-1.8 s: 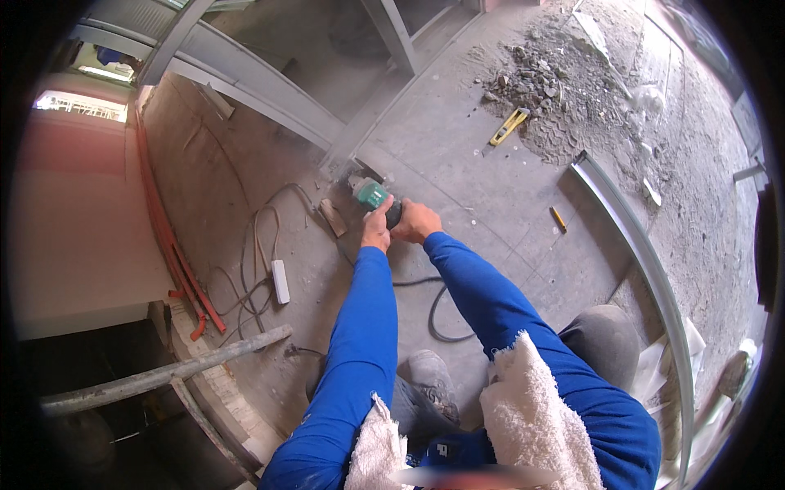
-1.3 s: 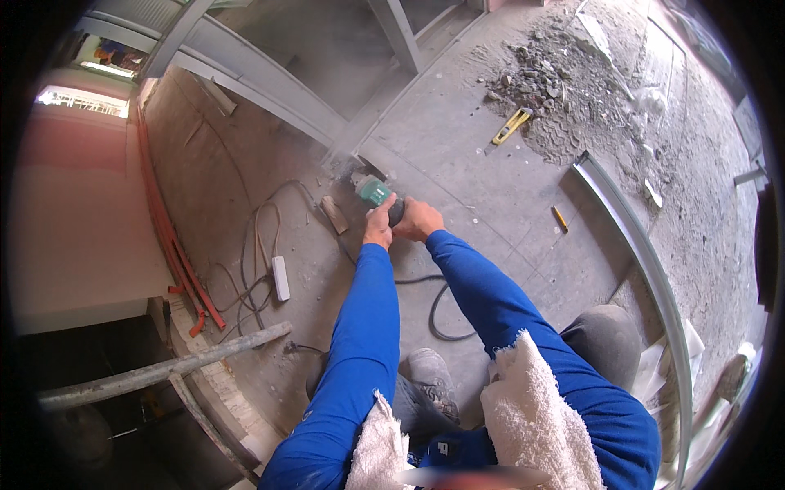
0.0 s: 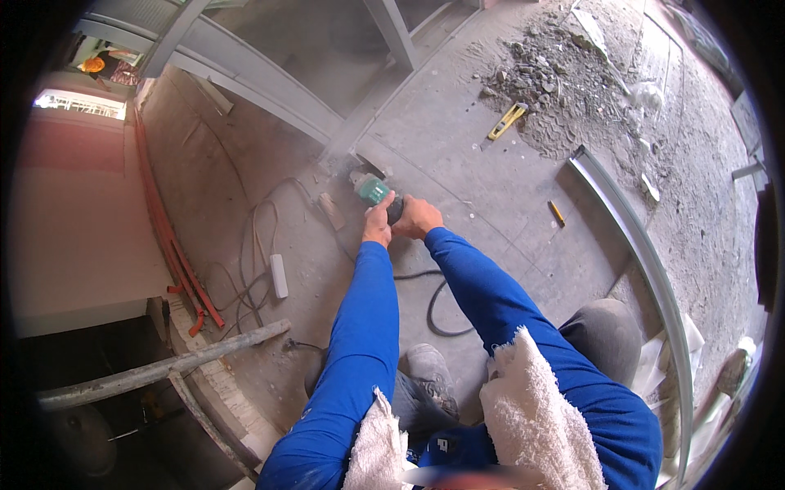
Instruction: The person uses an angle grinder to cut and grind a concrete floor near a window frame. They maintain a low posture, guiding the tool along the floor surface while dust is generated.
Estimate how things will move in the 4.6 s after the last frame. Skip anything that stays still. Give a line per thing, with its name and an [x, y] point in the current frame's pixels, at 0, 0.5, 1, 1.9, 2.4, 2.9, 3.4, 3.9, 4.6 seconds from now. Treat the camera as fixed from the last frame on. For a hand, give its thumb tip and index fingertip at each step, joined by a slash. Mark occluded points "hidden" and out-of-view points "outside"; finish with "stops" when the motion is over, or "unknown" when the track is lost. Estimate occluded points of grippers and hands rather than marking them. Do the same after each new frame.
green angle grinder: [375, 192] [376, 192] [378, 192] [381, 194] [382, 195] [385, 197] [385, 197] [390, 199] [391, 201]
left hand: [391, 192]/[388, 193] [392, 192]/[389, 193] [393, 192]/[390, 194] [395, 195]/[394, 197] [399, 196]/[398, 198] [400, 197]/[400, 200] [403, 198]/[400, 201] stops
right hand: [394, 228]/[408, 209] [395, 230]/[409, 209] [397, 230]/[410, 210] [401, 233]/[413, 214] [402, 235]/[415, 215] [406, 238]/[418, 218] [407, 237]/[418, 218] stops

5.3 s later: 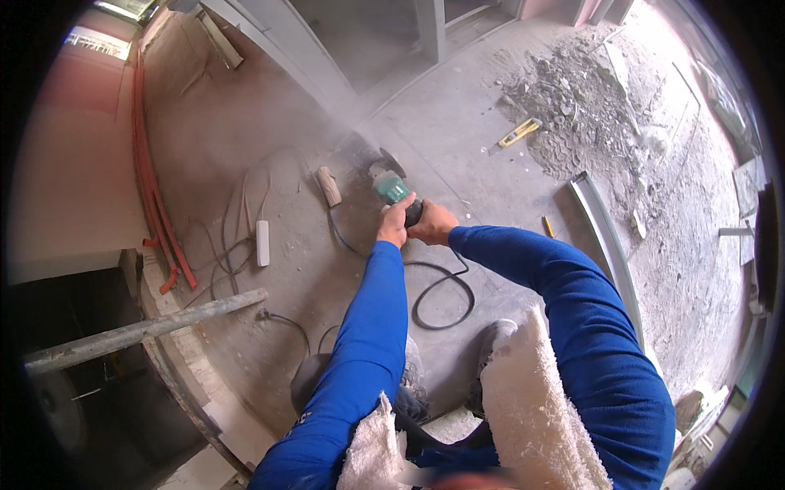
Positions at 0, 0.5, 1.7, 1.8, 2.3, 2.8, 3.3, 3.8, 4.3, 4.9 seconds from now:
green angle grinder: [394, 189] [393, 193] [395, 195] [396, 195] [402, 202] [402, 202] [403, 201] [408, 207] [408, 209] [411, 213]
left hand: [411, 192]/[406, 196] [409, 195]/[406, 196] [408, 198]/[406, 197] [409, 199]/[407, 198] [417, 204]/[413, 204] [418, 205]/[414, 205] [418, 204]/[414, 205] [425, 210]/[421, 208] stops
right hand: [407, 231]/[424, 215] [408, 235]/[424, 219] [411, 240]/[426, 220] [412, 240]/[426, 221] [416, 247]/[430, 227] [415, 246]/[430, 227] [417, 247]/[431, 228] [422, 253]/[437, 232] [421, 253]/[436, 233] [428, 258]/[439, 236]

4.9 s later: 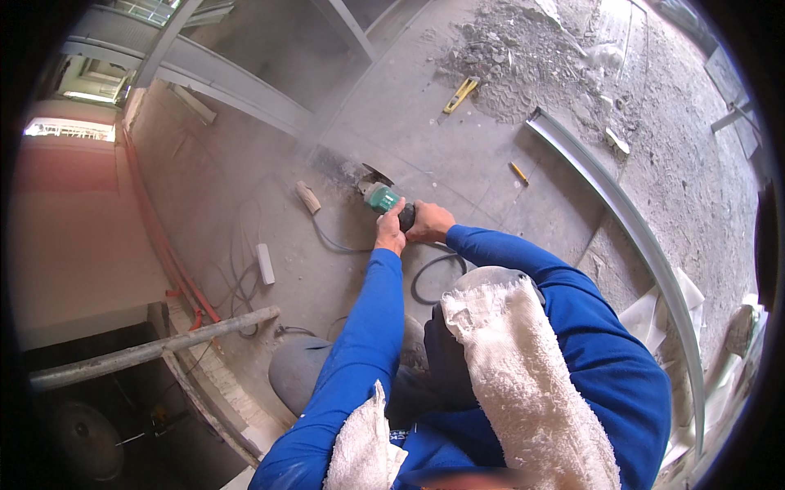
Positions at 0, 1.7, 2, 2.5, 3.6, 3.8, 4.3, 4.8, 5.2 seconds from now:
green angle grinder: [385, 200] [398, 212] [399, 208] [399, 209] [408, 216] [409, 216] [413, 219] [417, 222] [419, 224]
left hand: [401, 197]/[400, 199] [413, 211]/[412, 212] [414, 208]/[413, 209] [416, 208]/[414, 209] [426, 215]/[424, 217] [426, 216]/[424, 217] [430, 219]/[429, 219] [436, 223]/[434, 224] [436, 224]/[434, 225]
right hand: [409, 236]/[418, 215] [419, 250]/[430, 229] [420, 247]/[431, 226] [422, 248]/[433, 228] [434, 254]/[443, 234] [434, 254]/[443, 234] [440, 259]/[447, 237] [446, 263]/[453, 241] [447, 263]/[454, 241]

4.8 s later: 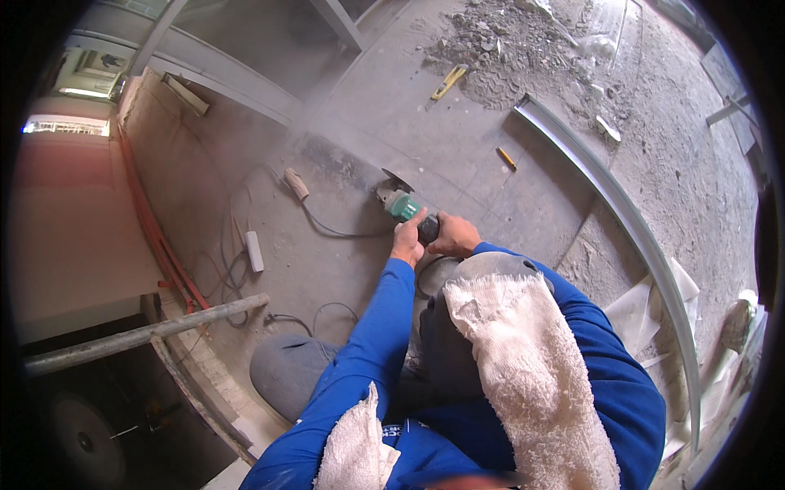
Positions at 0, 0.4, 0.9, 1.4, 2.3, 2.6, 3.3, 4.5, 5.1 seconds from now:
green angle grinder: [405, 207] [406, 209] [410, 212] [414, 215] [421, 220] [423, 220] [425, 221] [433, 228] [436, 232]
left hand: [423, 209]/[422, 210] [423, 210]/[422, 211] [427, 213]/[427, 215] [433, 216]/[431, 218] [437, 216]/[441, 226] [441, 220]/[442, 227] [446, 219]/[442, 230] [454, 228]/[449, 240] [455, 233]/[449, 242]
right hand: [433, 248]/[441, 226] [434, 248]/[442, 226] [436, 251]/[445, 231] [441, 258]/[451, 233] [442, 254]/[455, 236] [443, 254]/[457, 237] [454, 247]/[461, 238] [458, 259]/[471, 246] [458, 271]/[472, 251]

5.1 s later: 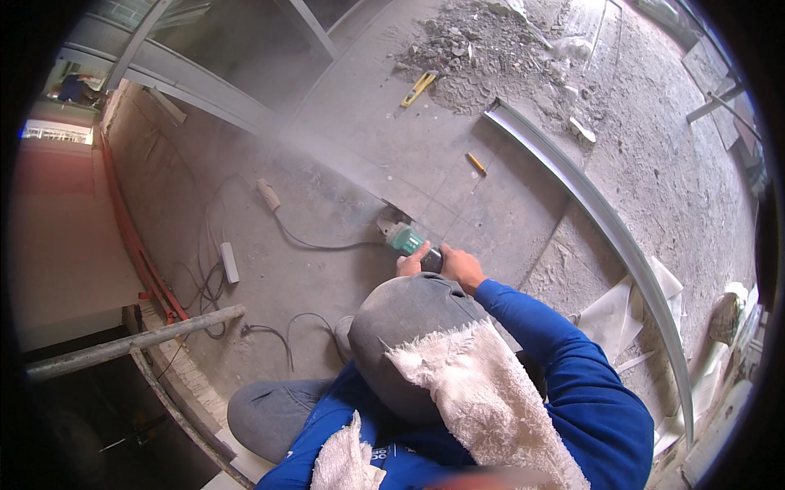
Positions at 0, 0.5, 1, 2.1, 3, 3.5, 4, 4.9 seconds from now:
green angle grinder: [407, 240] [408, 241] [413, 243] [412, 240] [323, 182] [298, 166] [312, 145] [296, 157]
left hand: [426, 241]/[421, 250] [427, 242]/[423, 250] [428, 243]/[425, 250] [427, 237]/[422, 242] [339, 176]/[342, 179] [314, 162]/[315, 166] [335, 139]/[340, 144] [313, 145]/[323, 147]
right hand: [429, 278]/[444, 258] [430, 278]/[446, 259] [440, 275]/[450, 261] [437, 269]/[449, 256] [352, 216]/[360, 201] [323, 198]/[330, 189] [329, 170]/[345, 152] [319, 165]/[323, 154]

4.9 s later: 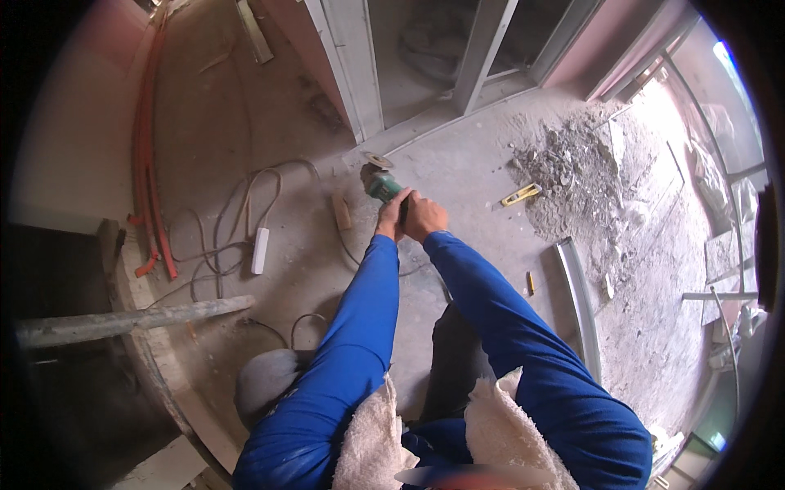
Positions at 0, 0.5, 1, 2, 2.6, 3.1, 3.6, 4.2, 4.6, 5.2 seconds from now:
green angle grinder: [385, 189] [422, 178] [425, 167] [392, 174] stops
left hand: [405, 186]/[411, 191] [443, 183]/[443, 188] [448, 177]/[444, 185] [409, 179]/[407, 182] [410, 182]/[406, 188] stops
right hand: [408, 213]/[415, 204] [435, 208]/[447, 200] [426, 202]/[448, 192] [401, 211]/[415, 198] [404, 212]/[418, 203] stops

